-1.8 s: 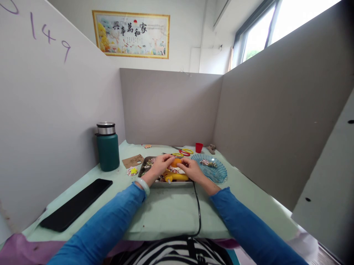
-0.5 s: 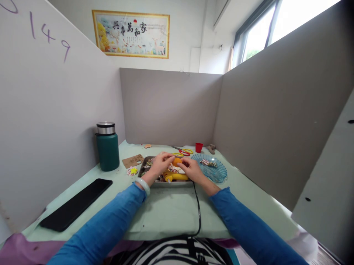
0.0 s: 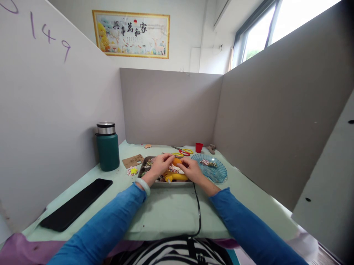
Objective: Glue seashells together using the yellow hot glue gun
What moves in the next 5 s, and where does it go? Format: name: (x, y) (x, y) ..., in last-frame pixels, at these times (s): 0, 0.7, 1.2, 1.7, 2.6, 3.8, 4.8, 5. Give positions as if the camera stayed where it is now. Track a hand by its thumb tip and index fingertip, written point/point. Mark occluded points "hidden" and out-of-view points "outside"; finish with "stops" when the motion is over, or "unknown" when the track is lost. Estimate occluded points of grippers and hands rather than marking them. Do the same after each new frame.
left hand: (174, 156)/(174, 161) (174, 157)/(173, 162) (171, 161)/(171, 158) (171, 163)/(173, 157) (176, 160)/(174, 162) stops
right hand: (177, 163)/(180, 167) (176, 166)/(177, 166) (174, 167)/(176, 166) (174, 168)/(175, 163) (175, 168)/(175, 160) (175, 168)/(176, 157) stops

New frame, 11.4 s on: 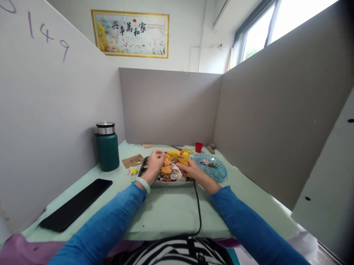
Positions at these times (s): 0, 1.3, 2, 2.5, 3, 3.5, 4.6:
right hand: (176, 163)/(175, 165) (175, 163)/(180, 169) (175, 164)/(179, 168) (175, 164)/(176, 167) (175, 164)/(177, 168) (174, 164)/(177, 168) (174, 164)/(180, 170)

